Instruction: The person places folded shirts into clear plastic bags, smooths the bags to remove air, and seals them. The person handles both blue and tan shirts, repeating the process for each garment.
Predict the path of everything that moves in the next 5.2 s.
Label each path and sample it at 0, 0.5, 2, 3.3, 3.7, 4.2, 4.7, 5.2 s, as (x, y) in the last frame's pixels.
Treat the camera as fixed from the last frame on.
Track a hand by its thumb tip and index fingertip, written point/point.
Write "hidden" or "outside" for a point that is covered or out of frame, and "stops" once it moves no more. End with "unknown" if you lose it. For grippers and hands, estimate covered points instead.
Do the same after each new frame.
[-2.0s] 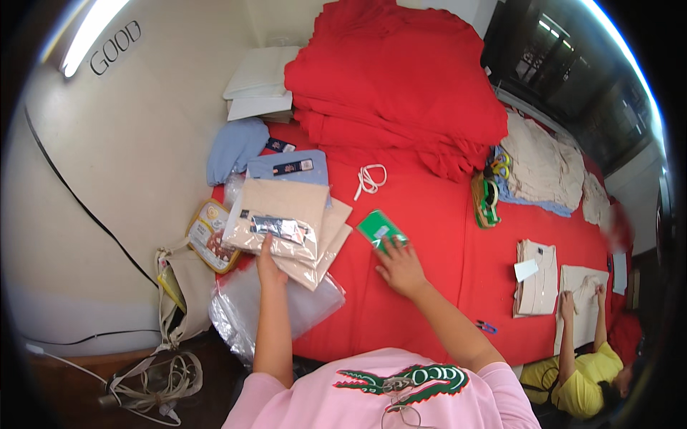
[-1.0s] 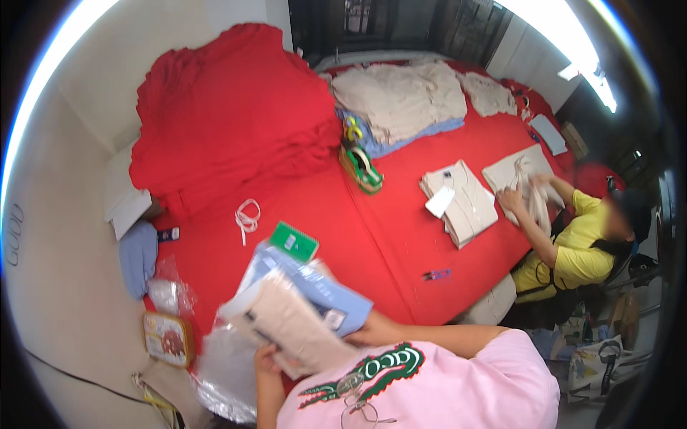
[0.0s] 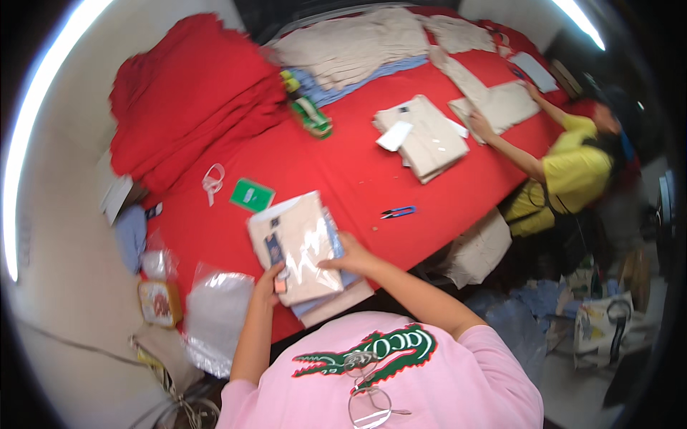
stack of bagged tan and blue shirts: (303, 252) (459, 265) outside (502, 383) (522, 366) (544, 343) hidden hidden
large translucent plastic sack: (505, 332) (505, 332) (505, 332) (502, 382) (510, 370) (544, 329) (532, 379) (502, 355)
left hand: (281, 263)/(288, 259) (428, 267)/(424, 254) (567, 382)/(581, 387) (583, 327)/(591, 339) (585, 334)/(601, 350) (633, 302)/(639, 294) unknown
right hand: (320, 265)/(328, 232) (483, 301)/(467, 266) outside (515, 391)/(507, 385) (530, 393)/(522, 386) (546, 356)/(540, 354) (575, 357)/(579, 352) (570, 354)/(572, 362)

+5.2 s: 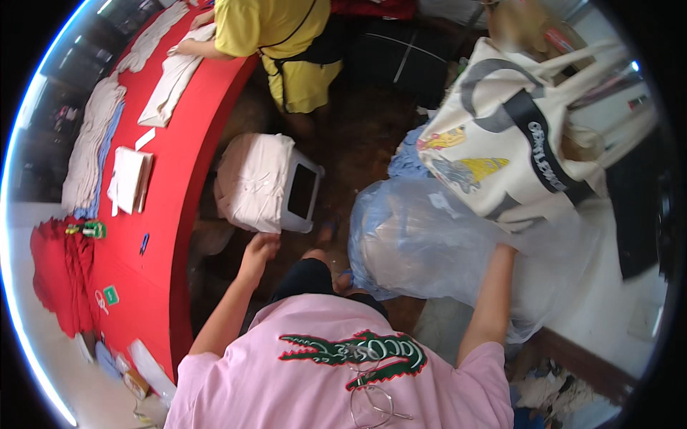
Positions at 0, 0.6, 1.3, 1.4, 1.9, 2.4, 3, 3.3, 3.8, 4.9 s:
small green notebook: (111, 295) (111, 295) (111, 295) (111, 295) (111, 295) (113, 313) (133, 384) stops
large translucent plastic sack: (451, 241) (424, 235) hidden hidden hidden hidden hidden hidden hidden hidden
clear plastic garment bag: hidden hidden hidden hidden (156, 363) (156, 363) (156, 363) (143, 366) (140, 395) (190, 255)
left hand: (274, 245)/(278, 236) (255, 330)/(261, 334) (79, 406)/(61, 383) (88, 393)/(65, 370) (163, 348)/(151, 354) (163, 348)/(153, 351) (160, 351)/(156, 350) (138, 365)/(137, 369) (160, 372)/(157, 383) (134, 280)/(137, 275)
right hand: (516, 210)/(531, 215) (450, 250)/(461, 243) (206, 245)/(196, 234) (175, 248)/(165, 239) (131, 258)/(118, 251) (118, 314)/(118, 310) (153, 344)/(141, 348) (125, 350)/(123, 353) (115, 398)/(115, 397) (190, 207)/(195, 215)

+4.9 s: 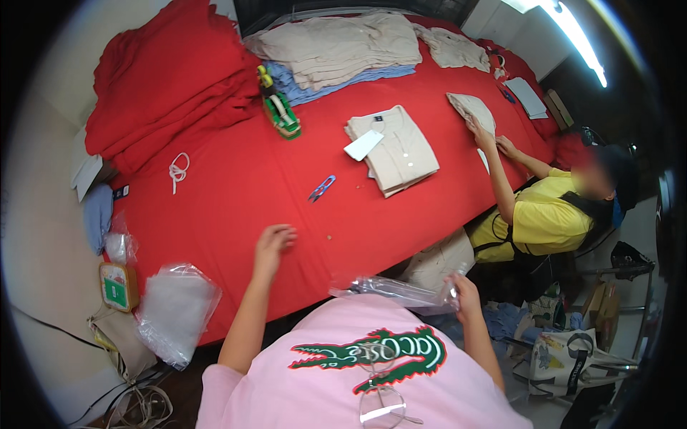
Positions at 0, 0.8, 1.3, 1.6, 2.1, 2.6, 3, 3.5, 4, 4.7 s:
clear plastic garment bag: (403, 292) (468, 310) (467, 280) (440, 265) (413, 309) (399, 246) (285, 267) (289, 262) (282, 277) (312, 290)
folded tan shirt with tag: (393, 148) (388, 141) (280, 259) (284, 262) stops
left hand: (280, 230)/(285, 227) (377, 150)/(361, 139) (274, 277)/(256, 266) (279, 251)/(264, 238) (282, 218)/(261, 203) (295, 279)/(291, 260) (257, 287)/(292, 285) (276, 276)/(275, 255) (261, 298)/(253, 284) (268, 284)/(272, 289)
right hand: (455, 272)/(447, 277) (495, 299)/(490, 302) (481, 256)/(475, 261) (456, 226)/(455, 231) (454, 279)/(453, 282) (456, 206)/(459, 184) (313, 331)/(298, 321) (306, 263)/(297, 228) (303, 253)/(301, 250) (333, 264)/(335, 275)

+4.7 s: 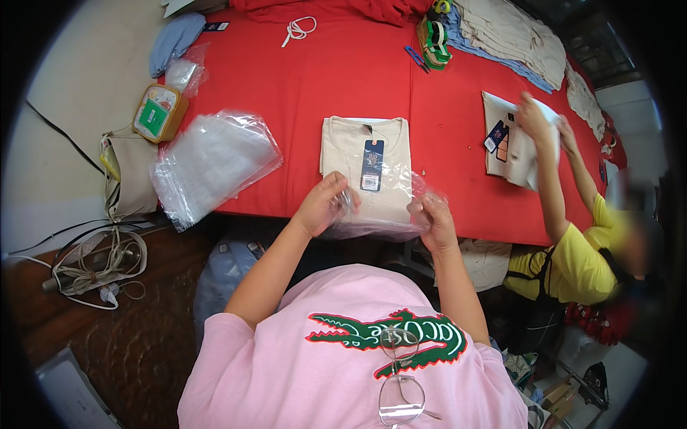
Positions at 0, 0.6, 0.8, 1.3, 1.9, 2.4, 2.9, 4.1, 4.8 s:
clear plastic garment bag: (381, 212) (361, 234) (363, 246) (384, 255) (392, 243) (366, 234) (358, 225) (363, 223) (361, 217)
folded tan shirt with tag: (366, 172) (366, 170) (366, 187) (369, 183) (369, 183) (369, 183) (369, 183) (370, 175) (371, 183)
left hand: (346, 180)/(345, 187) (379, 146)/(369, 117) (379, 161)/(372, 127) (365, 272)/(360, 264) (363, 249)/(364, 250) (331, 238)/(330, 233) (312, 209)/(308, 209) (397, 151)/(393, 127) (357, 166)/(353, 148)
right hand: (424, 199)/(418, 211) (398, 239)/(392, 242) (399, 251)/(393, 253) (405, 249)/(404, 258) (420, 227)/(421, 222) (402, 207)/(400, 205) (395, 206)/(394, 207) (408, 190)/(411, 189) (411, 187)/(413, 185)

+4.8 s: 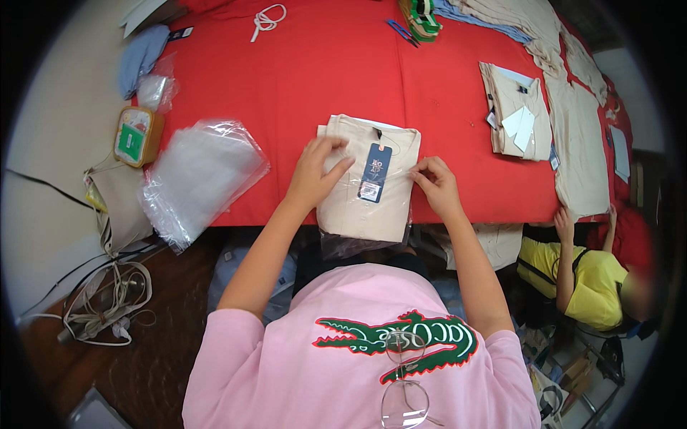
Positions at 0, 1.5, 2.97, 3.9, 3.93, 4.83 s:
clear plastic garment bag: (363, 212) (358, 213) (360, 198) (382, 107) stops
folded tan shirt with tag: (368, 179) (359, 204) (361, 201) (381, 87) stops
left hand: (350, 161)/(344, 141) (323, 176)/(326, 171) (324, 136)/(321, 138) (331, 212)/(337, 202) (332, 211)/(337, 201) (385, 97)/(385, 71)
right hand: (413, 174)/(415, 172) (336, 156)/(333, 148) (398, 148)/(398, 146) (438, 210)/(431, 204) (435, 211)/(429, 205) (390, 96)/(398, 68)

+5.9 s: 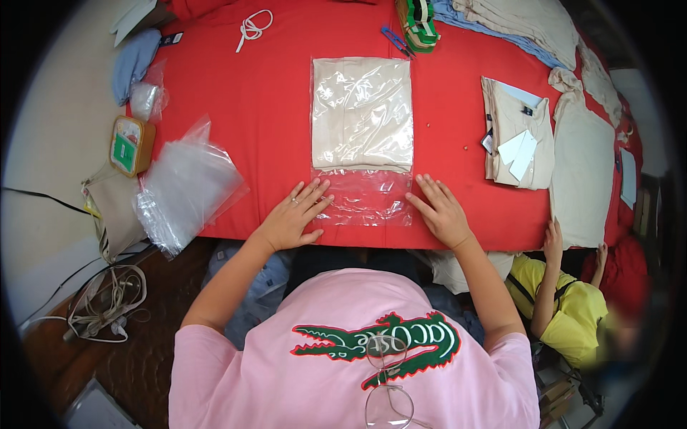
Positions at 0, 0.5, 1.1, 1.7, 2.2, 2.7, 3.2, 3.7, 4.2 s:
clear plastic garment bag: (362, 134) (365, 127) (366, 117) (360, 116) (356, 109) (378, 153) (421, 170) (418, 174) (359, 139)
folded tan shirt with tag: (362, 115) (362, 115) (363, 117) (359, 114) (356, 109) (379, 154) (421, 170) (418, 174) (359, 139)
left hand: (324, 231)/(334, 193) (324, 194)/(327, 183) (327, 132)/(325, 117) (365, 128)/(364, 95) (362, 179)/(364, 135) (327, 188)/(343, 175) (367, 142)/(361, 126) (389, 238)/(384, 220) unknown
right hand: (425, 208)/(412, 193) (424, 186)/(421, 182) (416, 134)/(421, 126) (371, 134)/(390, 103) (396, 156)/(412, 143) (422, 201)/(449, 166) (460, 193)/(467, 178) (457, 205)/(453, 197) (394, 173)/(394, 159)

